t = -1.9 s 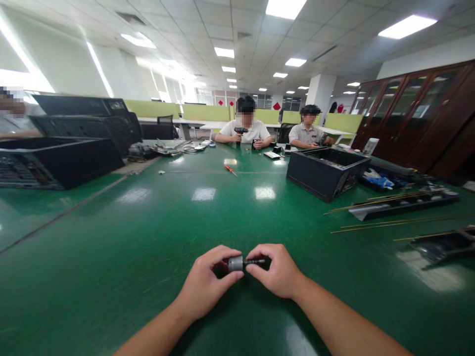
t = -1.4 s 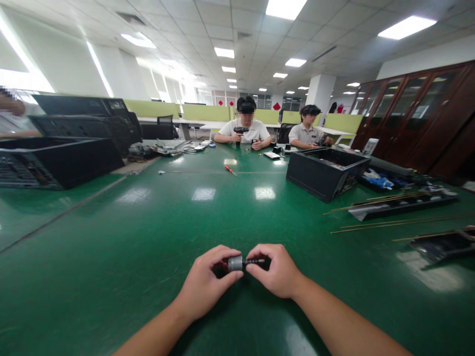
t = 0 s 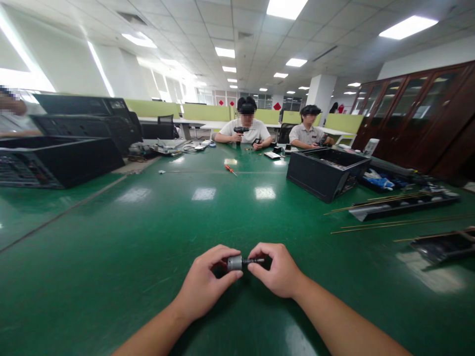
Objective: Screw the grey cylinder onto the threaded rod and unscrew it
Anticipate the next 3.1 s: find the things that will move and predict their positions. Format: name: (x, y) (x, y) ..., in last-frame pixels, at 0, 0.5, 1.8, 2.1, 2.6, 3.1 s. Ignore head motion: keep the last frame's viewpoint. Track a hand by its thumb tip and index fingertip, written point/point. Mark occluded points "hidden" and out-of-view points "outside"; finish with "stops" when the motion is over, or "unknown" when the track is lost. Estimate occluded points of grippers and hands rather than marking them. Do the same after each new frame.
right hand: (251, 267)/(249, 265) (252, 266)/(251, 264) (255, 262)/(254, 262) (255, 260)/(256, 261) stops

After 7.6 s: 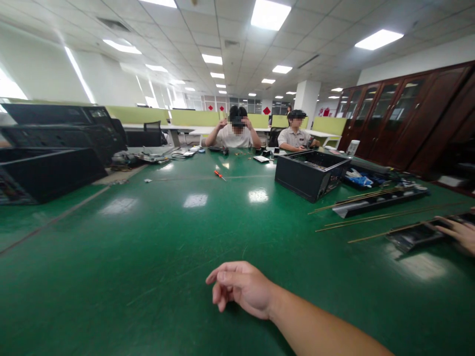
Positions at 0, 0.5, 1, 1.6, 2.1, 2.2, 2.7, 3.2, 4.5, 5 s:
grey cylinder with threaded rod: hidden hidden (170, 262) (223, 268) stops
right hand: (217, 275)/(209, 284) (215, 282)/(208, 287) (237, 255)/(238, 239) (245, 277)/(235, 255) (239, 277)/(233, 270) (236, 275)/(233, 272) (235, 277)/(234, 274) (236, 275)/(235, 275) (237, 273)/(236, 273) (235, 272)/(237, 271)

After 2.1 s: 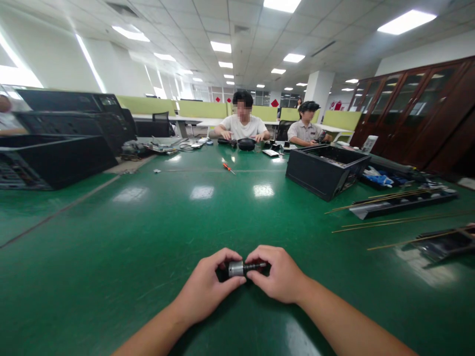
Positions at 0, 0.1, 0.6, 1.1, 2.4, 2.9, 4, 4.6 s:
right hand: (251, 276)/(246, 268) (248, 274)/(245, 271) (248, 276)/(246, 273) (249, 275)/(247, 274) (249, 272)/(249, 272) (248, 271)/(250, 270) (252, 268)/(253, 267) (253, 268)/(255, 268)

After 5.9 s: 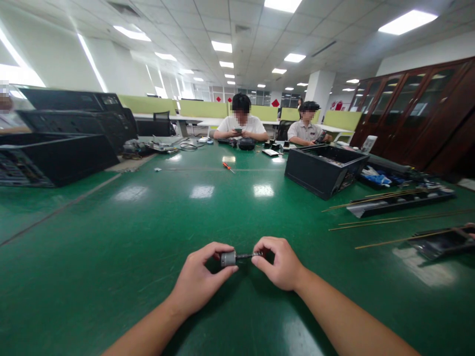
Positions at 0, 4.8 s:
right hand: (254, 259)/(256, 260) (239, 280)/(235, 272)

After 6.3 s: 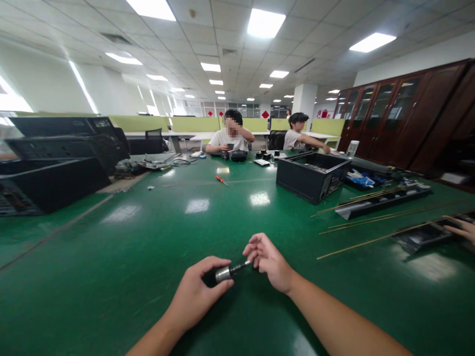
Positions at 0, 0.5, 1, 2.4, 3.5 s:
right hand: (259, 271)/(250, 247) (246, 282)/(241, 268) (238, 279)/(235, 273) (239, 277)/(239, 275) (241, 274)/(241, 272)

